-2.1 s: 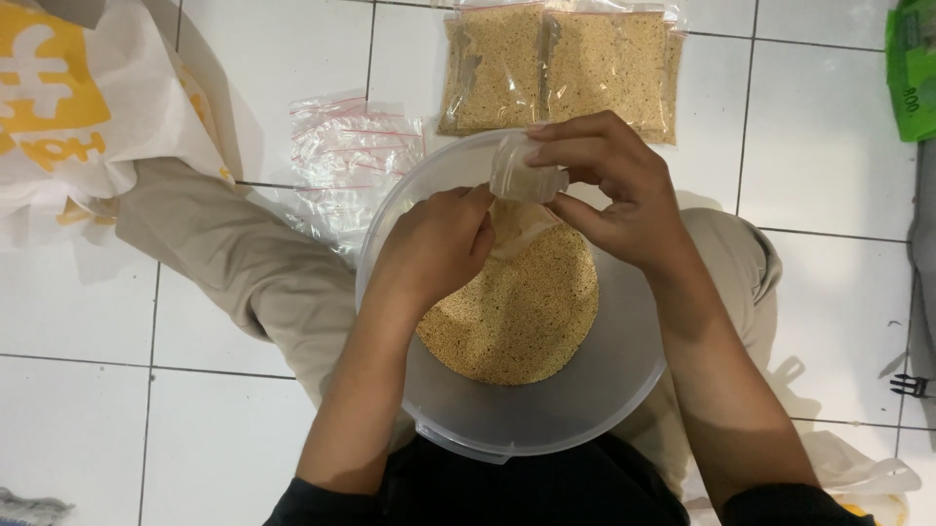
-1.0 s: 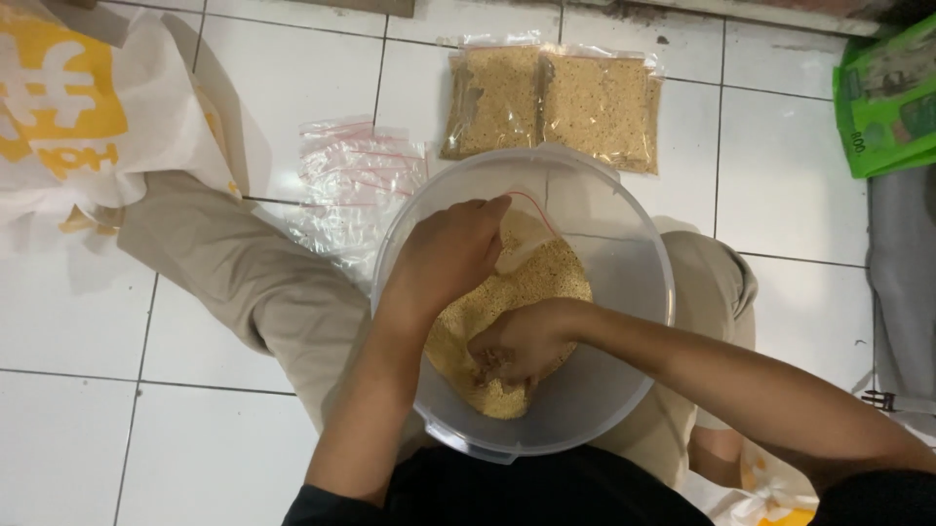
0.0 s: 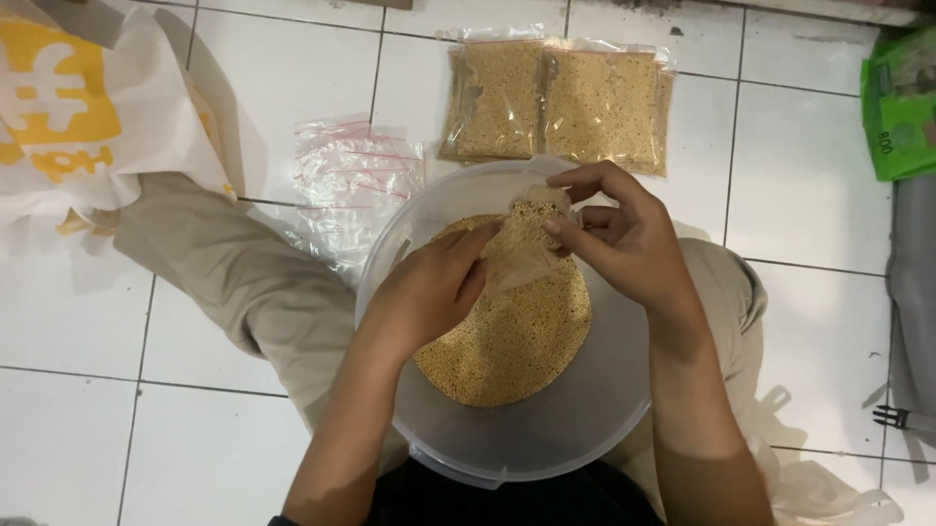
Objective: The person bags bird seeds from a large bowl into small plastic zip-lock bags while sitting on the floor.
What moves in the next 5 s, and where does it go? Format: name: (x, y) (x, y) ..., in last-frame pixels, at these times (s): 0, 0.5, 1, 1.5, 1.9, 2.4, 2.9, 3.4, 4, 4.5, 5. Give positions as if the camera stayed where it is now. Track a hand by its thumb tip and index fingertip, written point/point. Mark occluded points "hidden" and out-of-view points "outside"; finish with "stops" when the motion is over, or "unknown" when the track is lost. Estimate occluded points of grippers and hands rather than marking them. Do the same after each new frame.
small clear plastic scoop cup: (540, 213) (545, 208) (538, 205) (533, 222) (490, 312) stops
clear zip-lock bag of seeds: (513, 263) (515, 255) (515, 256) (512, 264) (512, 259) (512, 263) (579, 354) (580, 241) (573, 310) (569, 339) (545, 377)
left hand: (482, 263)/(497, 222) (478, 259)/(493, 221) (479, 260)/(494, 223) (474, 260)/(495, 226) (472, 262)/(491, 240) (478, 271)/(468, 279) (524, 376)/(496, 218) (589, 327)/(575, 267) (536, 320)/(580, 316) (471, 334)/(507, 310) (533, 414)/(523, 354)
right hand: (552, 231)/(551, 181) (555, 225)/(565, 173) (549, 230)/(559, 174) (549, 249)/(552, 205) (543, 312)/(534, 259) (543, 261)/(528, 251) (619, 329)/(631, 337) (703, 403)/(742, 179) (602, 320)/(610, 317) (686, 337)/(670, 329) (601, 383)/(594, 383)

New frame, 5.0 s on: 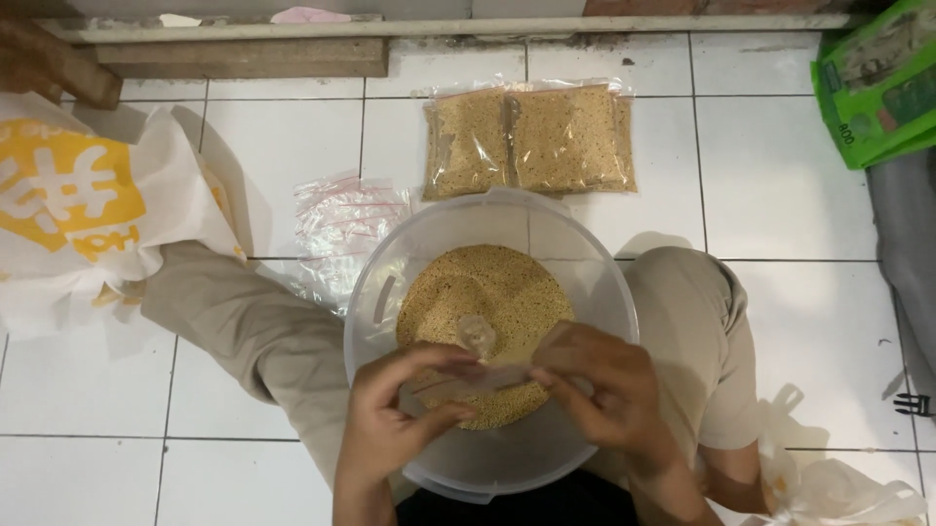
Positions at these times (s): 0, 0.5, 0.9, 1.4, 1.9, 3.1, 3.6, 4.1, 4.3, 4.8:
clear zip-lock bag of seeds: (486, 377) (513, 357) (521, 374) (544, 396) (550, 410) (521, 429) (525, 420) (612, 343) (675, 286) (725, 171)
left hand: (482, 413)/(467, 359) (509, 383)/(509, 390) (512, 402)/(512, 406) (505, 452)/(488, 456) (479, 483)/(463, 500) (523, 486)/(535, 416) (512, 467)/(520, 430) (600, 409)/(610, 375) (655, 313)/(664, 306) (694, 189)/(689, 193)
right hand: (533, 376)/(525, 377) (528, 386)/(521, 386) (553, 397)/(535, 410) (590, 441)/(568, 422) (624, 433)/(602, 424) (538, 325)/(513, 330) (529, 331)/(502, 331) (655, 267)/(613, 247) (709, 234)/(679, 227) (738, 132)/(736, 137)

